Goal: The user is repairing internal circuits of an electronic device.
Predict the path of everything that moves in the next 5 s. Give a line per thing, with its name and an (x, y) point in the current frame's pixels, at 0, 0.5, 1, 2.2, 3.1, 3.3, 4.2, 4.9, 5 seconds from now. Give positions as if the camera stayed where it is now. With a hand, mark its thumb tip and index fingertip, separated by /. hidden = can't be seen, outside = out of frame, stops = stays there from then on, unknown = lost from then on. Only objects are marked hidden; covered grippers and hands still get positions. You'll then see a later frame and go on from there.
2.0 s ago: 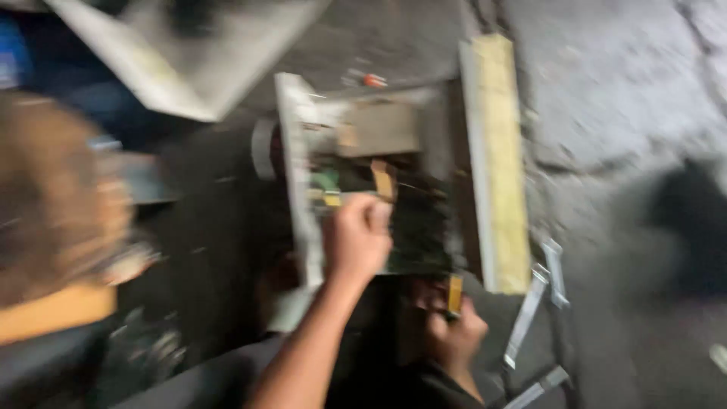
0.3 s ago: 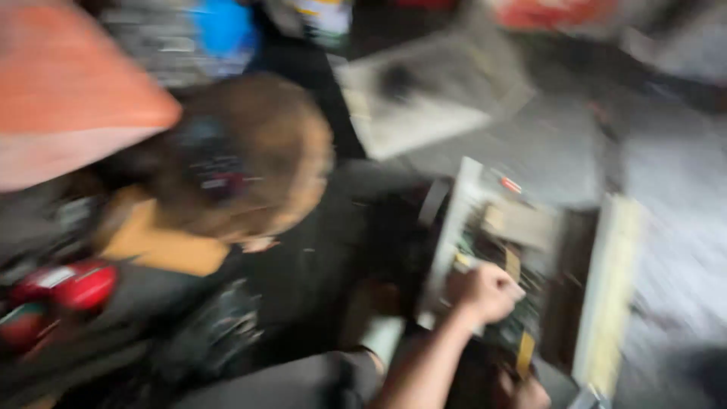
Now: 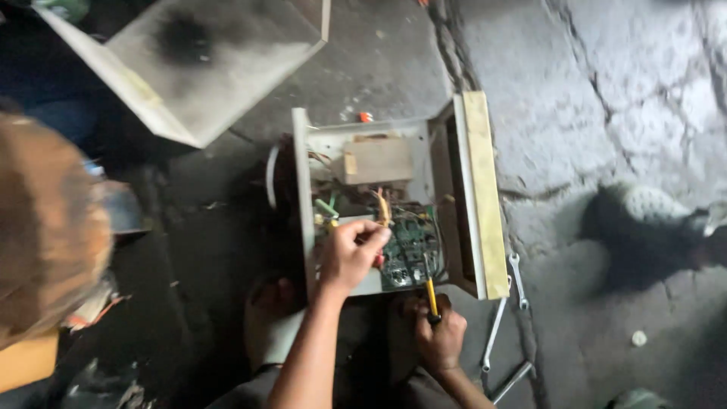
screwdriver with yellow shaft and green handle: (432, 299) (421, 305) (417, 307) (414, 306) (414, 304) (412, 304) (407, 293) (400, 269) (397, 274)
small metal bolt: hidden (357, 225) (356, 224) (346, 221) (373, 245) (380, 243) (389, 249) (387, 248) hidden
left hand: (387, 232)/(386, 238) (359, 228)/(361, 235) (355, 229)/(357, 238) (343, 227)/(344, 233) (367, 248)/(373, 245) (377, 248)/(378, 243) (384, 250)/(392, 249) stops
right hand: (425, 303)/(429, 303) (415, 305)/(416, 305) (410, 305)/(410, 304) (406, 308)/(405, 307) (408, 306)/(409, 304) (408, 306)/(409, 304) (414, 308)/(400, 305) (409, 308)/(417, 288) (400, 306)/(408, 283)

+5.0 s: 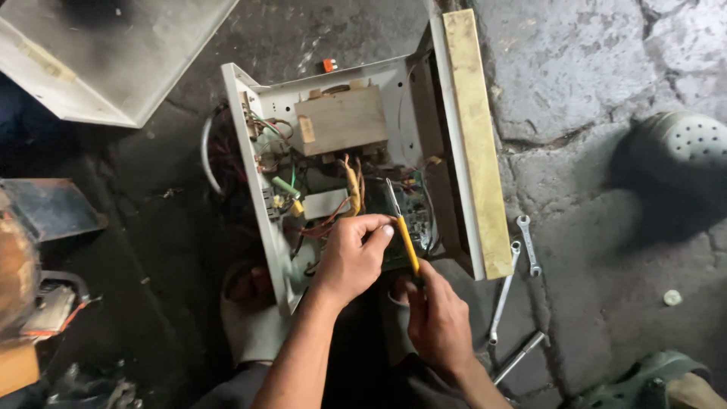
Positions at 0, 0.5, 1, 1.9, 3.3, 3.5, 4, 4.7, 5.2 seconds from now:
screwdriver with yellow shaft and green handle: (410, 250) (426, 257) (441, 268) (434, 258) (430, 247) (444, 240) (449, 253) (428, 247) (470, 238)
left hand: (394, 225)/(402, 221) (392, 221)/(404, 223) (397, 219)/(413, 221) (393, 217)/(407, 220) (407, 233)/(400, 221) (434, 245)/(440, 229) (305, 259)/(301, 256) (350, 254)/(348, 240) (328, 217)/(332, 206)
right hand: (415, 284)/(423, 259) (428, 300)/(432, 270) (443, 315)/(447, 280) (435, 306)/(440, 274) (429, 272)/(431, 261) (434, 263)/(434, 256) (447, 281)/(446, 271) (427, 275)/(423, 261) (447, 257)/(441, 248)

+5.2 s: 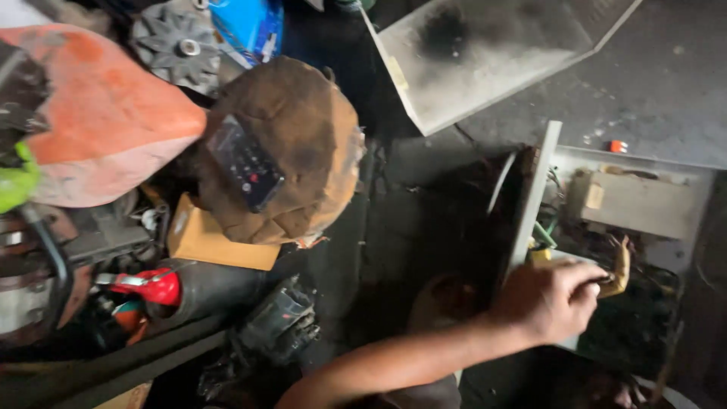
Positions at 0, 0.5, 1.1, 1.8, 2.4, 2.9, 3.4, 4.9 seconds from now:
screwdriver with yellow shaft and green handle: (661, 381) (659, 374) (657, 381) (653, 381) outside (696, 407) (665, 333) (589, 346)
left hand: (602, 295)/(607, 286) (621, 297)/(614, 301) (605, 284)/(611, 288) (580, 275)/(576, 286) (558, 283)/(551, 282) (609, 297)/(613, 298) (602, 344)/(610, 339) (564, 337)/(557, 313)
right hand: (617, 382)/(611, 368) outside/(642, 400) outside/(638, 398) outside/(633, 400) outside outside (618, 349)/(610, 344) (559, 359)/(562, 372)

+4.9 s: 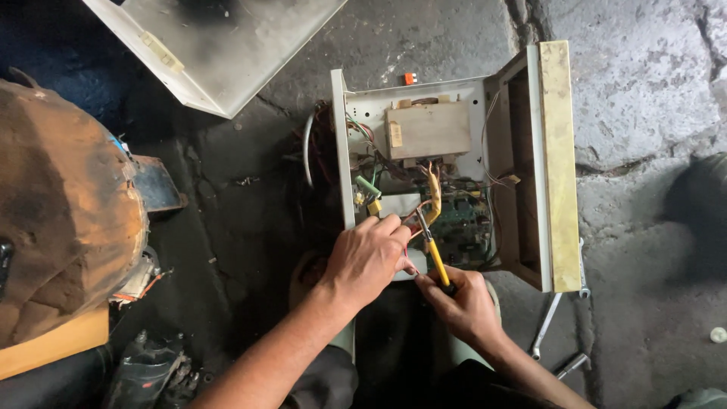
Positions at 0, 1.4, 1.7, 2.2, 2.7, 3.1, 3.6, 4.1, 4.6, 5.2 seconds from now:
screwdriver with yellow shaft and green handle: (438, 262) (456, 271) (439, 284) (435, 247) (444, 243) (454, 244) (538, 287) (460, 320) (540, 337) (521, 323)
left hand: (413, 267)/(400, 248) (410, 243)/(403, 221) (423, 250)/(407, 219) (417, 245)/(402, 210) (419, 258)/(420, 259) (415, 251)/(411, 256) (417, 245)/(411, 252) (417, 252)/(415, 257) (412, 246)/(408, 256) (409, 244)/(410, 251)
right hand: (420, 284)/(426, 294) (427, 280)/(429, 274) (426, 280)/(431, 277) (416, 276)/(425, 268) (419, 274)/(426, 268) (426, 274)/(440, 272) (468, 296)/(479, 279) (443, 295)/(430, 284) (448, 289)/(452, 283) (440, 291)/(448, 287)

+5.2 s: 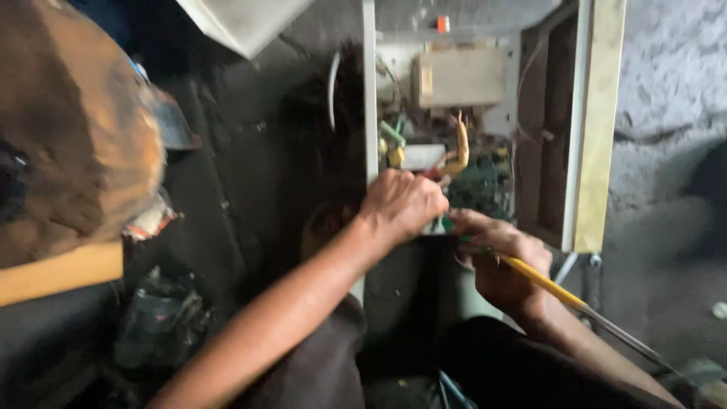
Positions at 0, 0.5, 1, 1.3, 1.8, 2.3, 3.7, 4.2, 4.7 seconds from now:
screwdriver with yellow shaft and green handle: (543, 282) (484, 286) (520, 269) (518, 297) (551, 303) (556, 245) (505, 236) (506, 235) (495, 231)
left hand: (426, 203)/(426, 211) (428, 203)/(428, 212) (429, 203)/(430, 211) (429, 202)/(429, 211) (429, 200)/(425, 208) (426, 210)/(426, 217) (466, 236)/(451, 224) (464, 236)/(454, 221) (444, 218)/(437, 217)
right hand: (459, 249)/(468, 243) (461, 254)/(450, 251) (459, 253)/(468, 240) (466, 253)/(457, 247) (477, 254)/(476, 250) (486, 250)/(492, 241) (460, 262)/(461, 250) (459, 262)/(460, 251) (453, 262)/(456, 251)

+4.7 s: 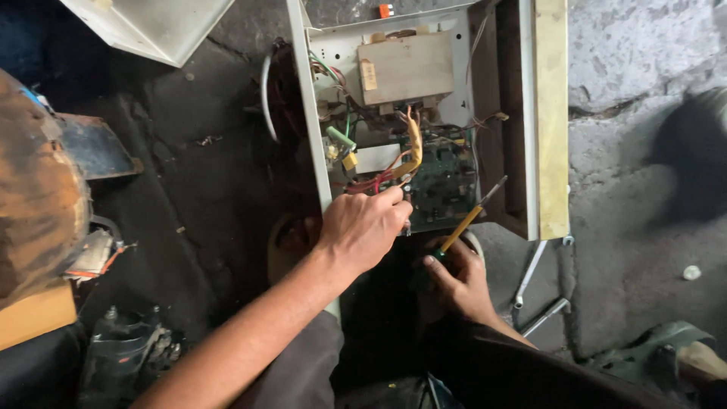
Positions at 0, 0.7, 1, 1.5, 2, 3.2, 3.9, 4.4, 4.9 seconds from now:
screwdriver with yellow shaft and green handle: (459, 229) (438, 203) (436, 206) (454, 220) (570, 261) (526, 245) stops
long silver wrench: (532, 262) (532, 262) (532, 262) (532, 262) (532, 262) (502, 304) (467, 280) (457, 254) (420, 190)
left hand: (408, 221)/(400, 221) (401, 218)/(395, 222) (401, 220)/(395, 219) (405, 225)/(395, 223) (417, 242)/(408, 227) (376, 208)/(388, 208) (381, 217)/(387, 223) (381, 216)/(386, 221) (384, 213)/(388, 210)
right hand: (428, 261)/(431, 249) (416, 235)/(417, 236) (403, 238)/(412, 239) (420, 251)/(433, 238) (547, 274)/(552, 275) (487, 351)/(486, 344) (468, 308)/(460, 297) (451, 280)/(445, 281) (396, 229)/(395, 231)

